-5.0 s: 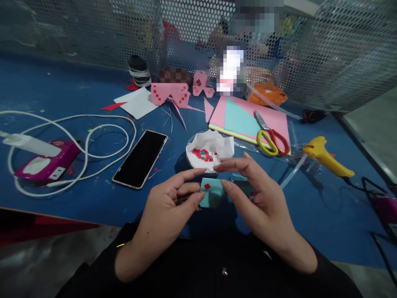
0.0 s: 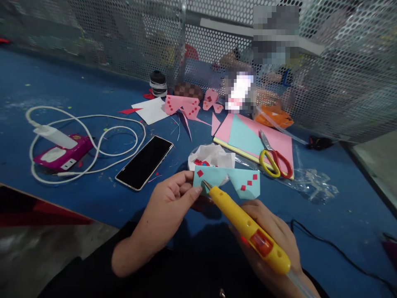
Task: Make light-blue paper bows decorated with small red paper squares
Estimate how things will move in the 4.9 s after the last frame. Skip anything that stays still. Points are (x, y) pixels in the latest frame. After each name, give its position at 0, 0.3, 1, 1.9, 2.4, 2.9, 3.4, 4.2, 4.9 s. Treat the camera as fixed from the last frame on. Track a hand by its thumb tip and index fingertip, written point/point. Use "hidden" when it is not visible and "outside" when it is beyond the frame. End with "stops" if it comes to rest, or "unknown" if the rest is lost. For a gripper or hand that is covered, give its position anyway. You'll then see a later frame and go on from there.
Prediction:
yellow hot glue gun: (249, 228) (250, 229) (251, 227) (251, 227) (250, 229) (252, 227) (252, 229) (252, 229) (287, 232)
right hand: (232, 223)/(236, 223) (233, 223)/(236, 225) (234, 223)/(239, 228) (234, 223)/(239, 229) (236, 226)/(239, 227) (236, 224)/(239, 226) (236, 225)/(240, 228) (238, 227)/(241, 229) (260, 232)/(258, 238)

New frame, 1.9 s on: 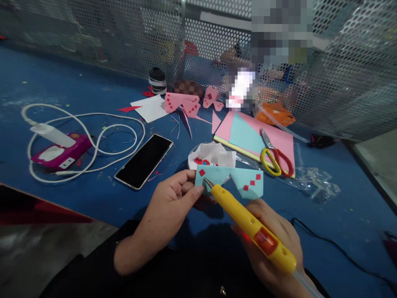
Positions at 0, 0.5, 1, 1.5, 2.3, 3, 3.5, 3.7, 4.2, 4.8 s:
light-blue paper bow: (230, 178) (230, 177) (230, 177) (229, 176) (229, 176) (228, 175) (218, 170) (211, 162) (201, 122) (189, 127)
yellow hot glue gun: (253, 227) (252, 228) (253, 227) (253, 228) (253, 228) (289, 232) (320, 182) (325, 174) (321, 177) (321, 177)
small red paper square: (202, 172) (202, 172) (202, 172) (201, 171) (201, 172) (201, 171) (189, 166) (181, 158) (170, 125) (163, 130)
left hand: (208, 184)/(213, 175) (207, 184)/(212, 174) (209, 184)/(214, 175) (208, 182)/(212, 173) (209, 183)/(212, 174) (209, 181)/(209, 175) (199, 179)/(194, 171) (191, 171)/(186, 162) (183, 140)/(180, 133) (175, 140)/(171, 136)
right hand: (236, 223)/(241, 228) (237, 225)/(240, 227) (237, 223)/(240, 225) (238, 224)/(242, 228) (239, 226)/(242, 228) (262, 232)/(260, 238) unknown

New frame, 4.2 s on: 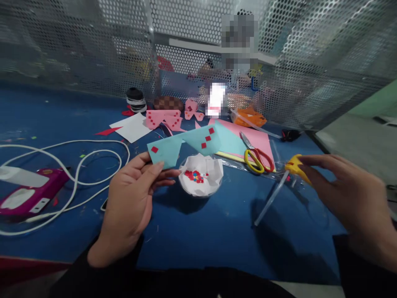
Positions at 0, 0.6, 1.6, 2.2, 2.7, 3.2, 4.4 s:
light-blue paper bow: (184, 142) (174, 147) stops
small red paper square: (154, 150) (148, 154) stops
left hand: (170, 162)/(166, 155) (162, 162)/(158, 158) stops
right hand: (301, 167)/(298, 162) (208, 171)/(212, 177) (192, 173)/(192, 176) (193, 174)/(196, 179) (193, 173)/(197, 179) (195, 172)/(195, 176) (198, 166)/(195, 171)

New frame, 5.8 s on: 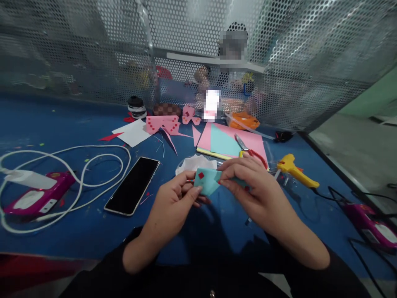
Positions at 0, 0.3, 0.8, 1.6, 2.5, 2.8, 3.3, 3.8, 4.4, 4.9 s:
light-blue paper bow: (216, 180) (229, 180) (229, 179) (220, 178) (221, 179) (223, 179) (225, 186) (222, 187) stops
small red paper square: (201, 175) (218, 174) (219, 174) (214, 174) (214, 174) (214, 174) (217, 179) (214, 181) stops
small red paper square: (219, 182) (230, 182) (230, 183) (218, 191) (218, 190) (223, 187) (223, 185) (217, 188) stops
left hand: (208, 184)/(208, 176) (220, 185)/(211, 174) (219, 191)/(222, 191) (217, 192)/(218, 192) (216, 191)/(216, 192) (214, 192)/(216, 193) (214, 188)/(206, 190) (215, 188)/(218, 192) (215, 188)/(219, 192) (216, 191)/(217, 196)
right hand: (225, 179)/(222, 185) (233, 180)/(233, 186) (235, 181)/(234, 186) (225, 187)/(222, 191) (224, 188)/(221, 189) (228, 185)/(226, 189) (229, 185)/(227, 189) (225, 188)/(221, 191) stops

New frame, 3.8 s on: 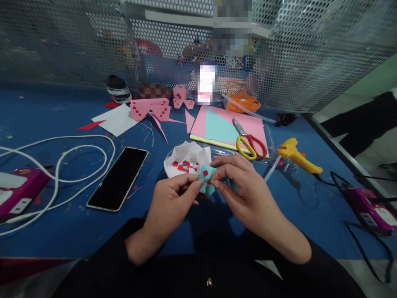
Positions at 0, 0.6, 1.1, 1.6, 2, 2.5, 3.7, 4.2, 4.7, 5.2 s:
light-blue paper bow: (215, 180) (213, 180) (212, 181) (218, 183) (215, 188) (215, 187) (215, 160) (198, 146) (198, 149) (199, 150)
yellow hot glue gun: (296, 154) (296, 154) (296, 154) (296, 154) (296, 154) (296, 154) (296, 154) (286, 149) (329, 134) (240, 197)
small red paper square: (205, 173) (206, 174) (206, 175) (206, 174) (202, 179) (202, 179) (183, 149) (165, 142) (168, 146) (171, 148)
small red paper square: (209, 181) (208, 181) (208, 182) (208, 182) hidden hidden (187, 157) (171, 149) (173, 152) (175, 154)
left hand: (206, 181)/(210, 185) (206, 181)/(211, 185) (208, 184)/(209, 190) (206, 182)/(207, 187) (210, 184)/(206, 194) (209, 182)/(208, 194) (195, 168)/(193, 174) (179, 157)/(178, 165) (178, 159)/(182, 165) (181, 162)/(185, 166)
right hand: (218, 181)/(213, 185) (217, 180)/(212, 183) (216, 182)/(212, 184) (223, 175)/(219, 171) (220, 180)/(215, 176) (220, 180)/(214, 175) (289, 134)/(285, 123) (290, 155)/(291, 164) (315, 140)/(305, 143) (217, 199)/(215, 195)

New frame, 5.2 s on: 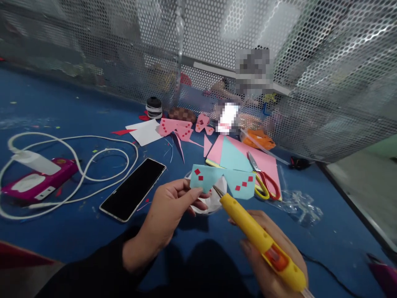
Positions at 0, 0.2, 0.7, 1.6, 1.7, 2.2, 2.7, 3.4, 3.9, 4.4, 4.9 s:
yellow hot glue gun: (261, 240) (247, 240) (246, 240) (248, 241) (248, 242) (248, 242) (248, 243) (249, 243) (250, 242) (251, 244) (250, 246)
right hand: (238, 236)/(236, 231) (230, 236)/(231, 232) (229, 234)/(230, 233) (232, 232)/(234, 236) (231, 232)/(234, 236) (231, 232)/(234, 237) (230, 233)/(234, 238) (231, 233)/(236, 241) (230, 232)/(237, 244) (231, 233)/(238, 242) (232, 234)/(236, 242)

